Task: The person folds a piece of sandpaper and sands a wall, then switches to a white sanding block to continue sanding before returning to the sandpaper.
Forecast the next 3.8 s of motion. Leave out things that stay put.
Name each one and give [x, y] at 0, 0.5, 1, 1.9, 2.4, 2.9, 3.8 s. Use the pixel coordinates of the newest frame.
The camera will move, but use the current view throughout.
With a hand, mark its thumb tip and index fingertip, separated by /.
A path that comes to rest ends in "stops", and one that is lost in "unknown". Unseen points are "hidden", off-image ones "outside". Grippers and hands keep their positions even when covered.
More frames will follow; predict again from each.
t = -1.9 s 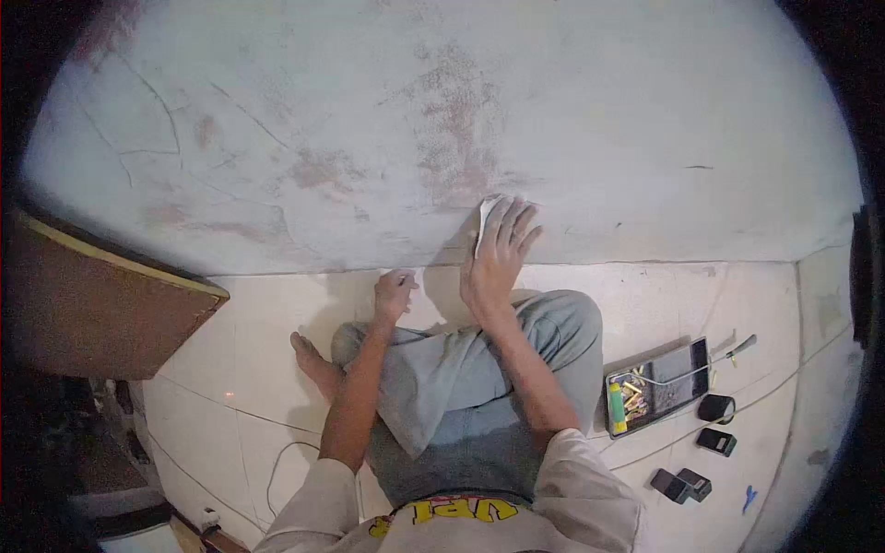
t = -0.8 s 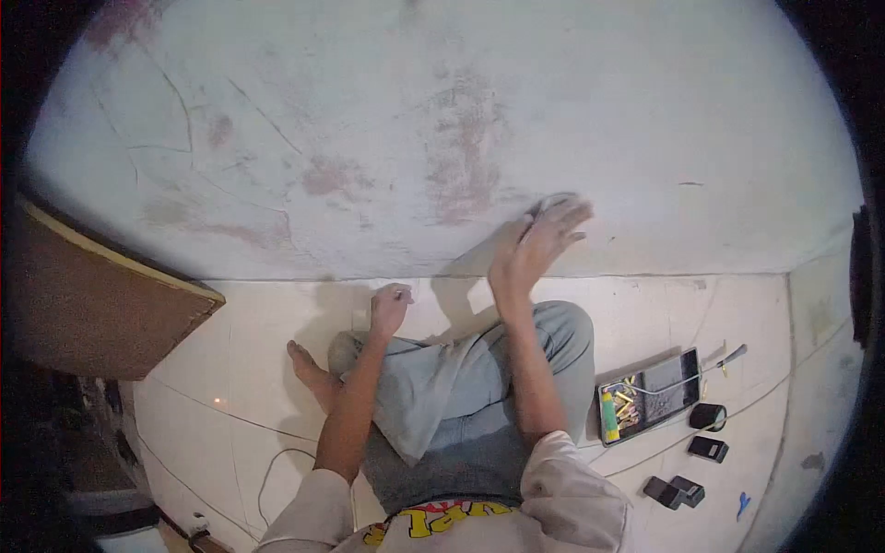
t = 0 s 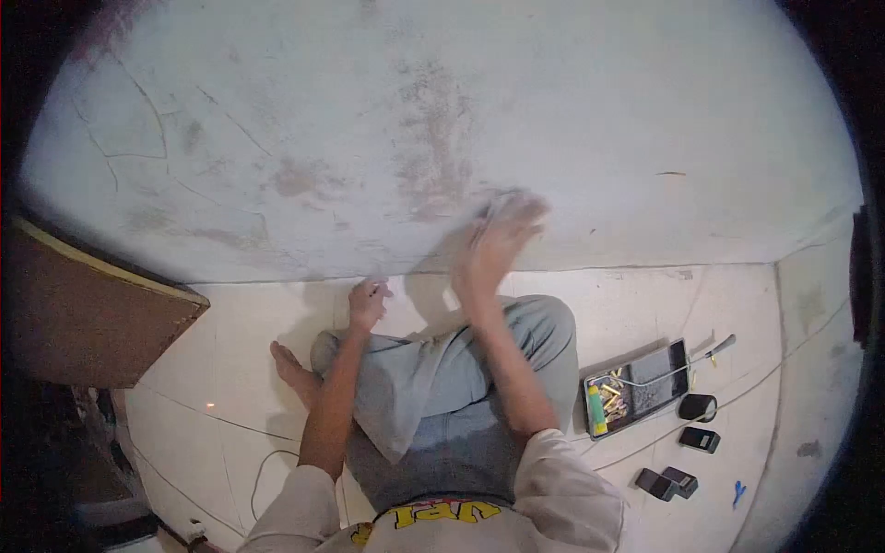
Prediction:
folded reddish sandpaper with white backing: [506, 212] [476, 226] [536, 198] [493, 215] [475, 224] [527, 198] [531, 204]
right hand: [485, 215]/[533, 195] [451, 232]/[485, 200] [496, 205]/[554, 185] [462, 223]/[503, 194] [456, 229]/[491, 201] [481, 207]/[534, 181] [498, 207]/[551, 186]

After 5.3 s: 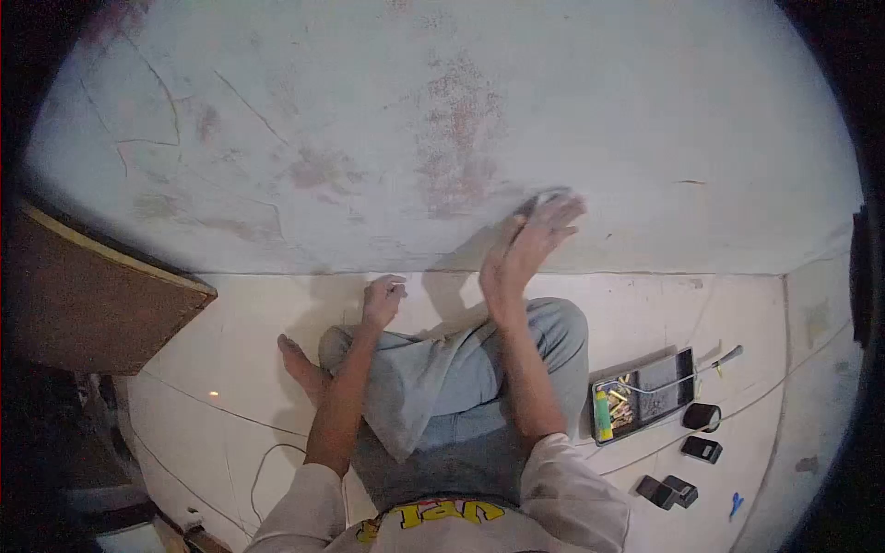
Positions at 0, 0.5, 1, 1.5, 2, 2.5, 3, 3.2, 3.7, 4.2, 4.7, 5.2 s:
folded reddish sandpaper with white backing: [550, 206] [483, 230] [481, 228] [513, 215] [512, 224] [551, 208] [507, 223] [520, 216] [521, 216] [549, 204] [511, 222] [499, 226]
right hand: [516, 210]/[563, 190] [470, 235]/[505, 204] [464, 235]/[497, 206] [494, 230]/[514, 201] [504, 242]/[518, 202] [522, 214]/[555, 193] [497, 230]/[525, 201] [501, 229]/[528, 197] [494, 222]/[535, 196] [514, 208]/[561, 188] [481, 227]/[525, 202] [476, 228]/[516, 202]

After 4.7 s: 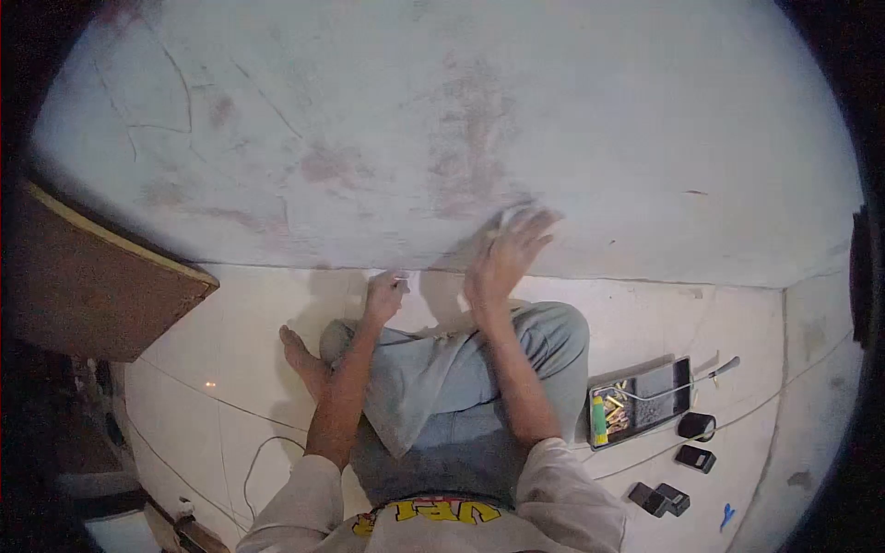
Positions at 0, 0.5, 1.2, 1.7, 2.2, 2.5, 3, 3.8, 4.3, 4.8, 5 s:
folded reddish sandpaper with white backing: [519, 223] [506, 226] [513, 223] [510, 228] [549, 197] [515, 209] [523, 207] [512, 227] [521, 223] [514, 222] [527, 194]
right hand: [488, 226]/[534, 204] [483, 228]/[525, 203] [487, 227]/[528, 200] [488, 229]/[527, 204] [507, 208]/[552, 182] [491, 219]/[528, 190] [486, 211]/[529, 183] [499, 237]/[524, 205] [500, 233]/[524, 199] [495, 231]/[517, 197] [506, 204]/[534, 169]

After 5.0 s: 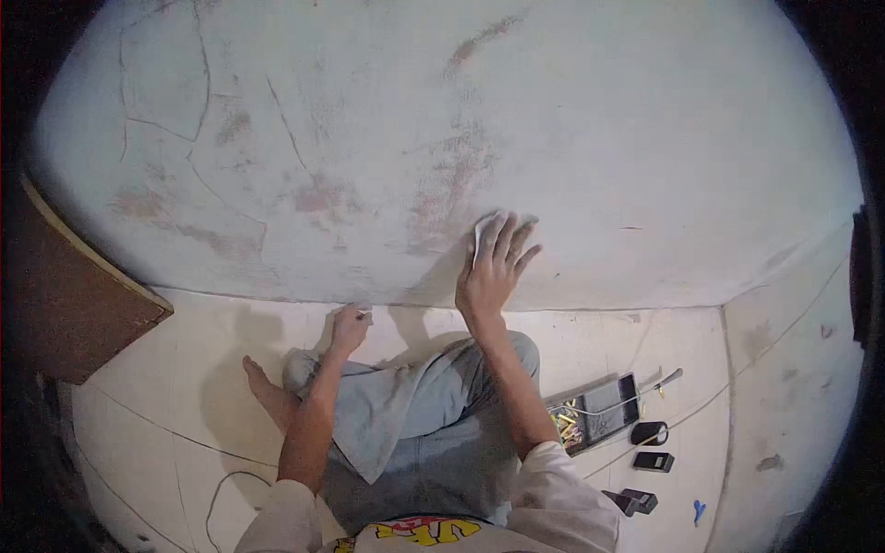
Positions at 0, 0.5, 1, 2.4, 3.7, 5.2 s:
folded reddish sandpaper with white backing: [492, 232] [502, 220] [396, 317] [395, 316] [568, 230] [519, 238]
left hand: [368, 312]/[366, 306] [368, 311]/[366, 306] [376, 310]/[378, 301] [387, 307]/[386, 299] [382, 309]/[378, 304] [375, 308]/[372, 302]
right hand: [474, 241]/[499, 211] [474, 237]/[498, 202] [415, 308]/[408, 307] [410, 308]/[405, 310] [546, 236]/[563, 201] [491, 248]/[490, 217]

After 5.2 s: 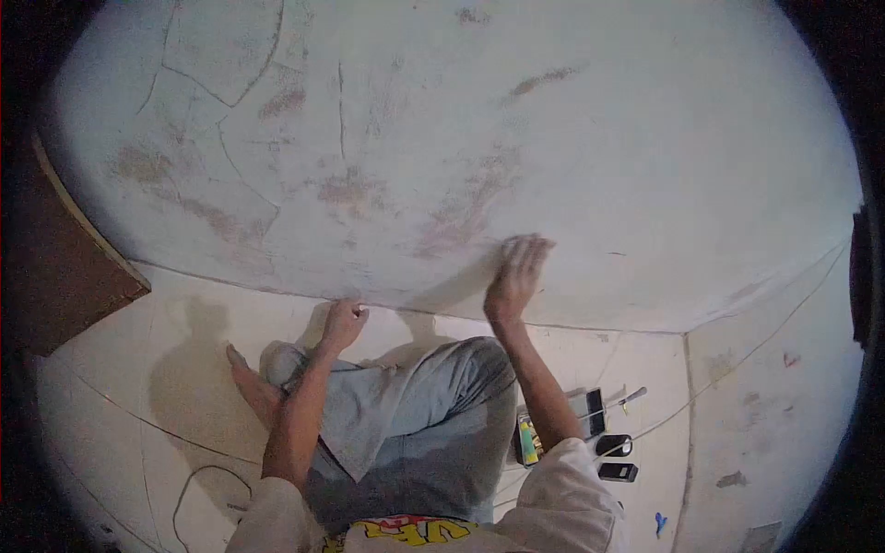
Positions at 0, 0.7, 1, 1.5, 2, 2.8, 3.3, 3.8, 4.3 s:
folded reddish sandpaper with white backing: [520, 254] [386, 318] [387, 314] [385, 315] [384, 320] [375, 315] [380, 307] [383, 312] [388, 311]
left hand: [367, 309]/[363, 303] [383, 309]/[383, 303] [376, 303]/[377, 295] [375, 300]/[375, 295] [383, 310]/[380, 308] [374, 305]/[374, 300] [370, 305]/[374, 300] [377, 311]/[376, 298] [373, 320]/[363, 293]
right hand: [492, 261]/[497, 233] [397, 305]/[395, 299] [396, 310]/[401, 300] [397, 310]/[398, 304] [396, 313]/[400, 306] [384, 333]/[390, 301] [386, 320]/[385, 309] [386, 327]/[384, 311] [392, 310]/[390, 304]

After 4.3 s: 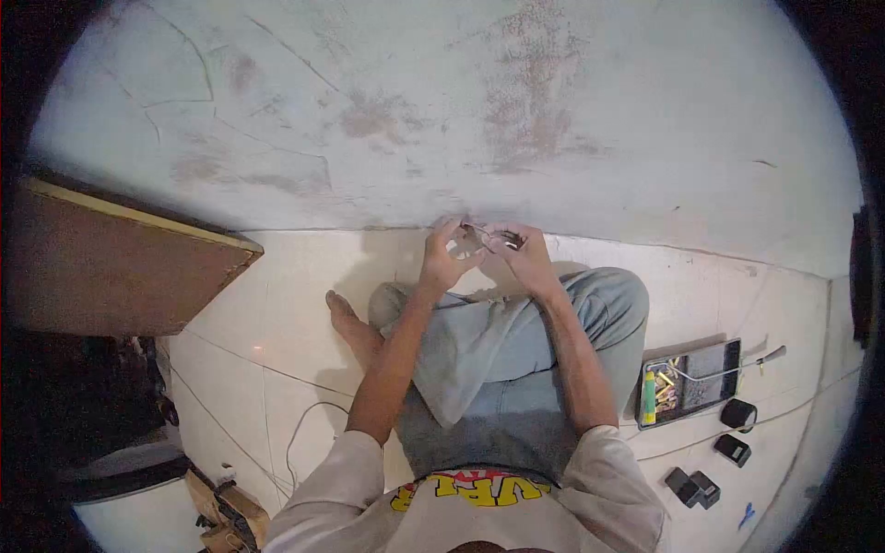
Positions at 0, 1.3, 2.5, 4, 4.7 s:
folded reddish sandpaper with white backing: [488, 238] [495, 235] [484, 254] [657, 196] outside
left hand: [477, 248]/[462, 219] [476, 242]/[477, 220] [477, 231]/[491, 234] [474, 242]/[472, 227] [466, 239]/[465, 225]
right hand: [486, 238]/[485, 231] [483, 234]/[493, 211] [491, 235]/[508, 235] [652, 211]/[664, 171] [638, 13]/outside

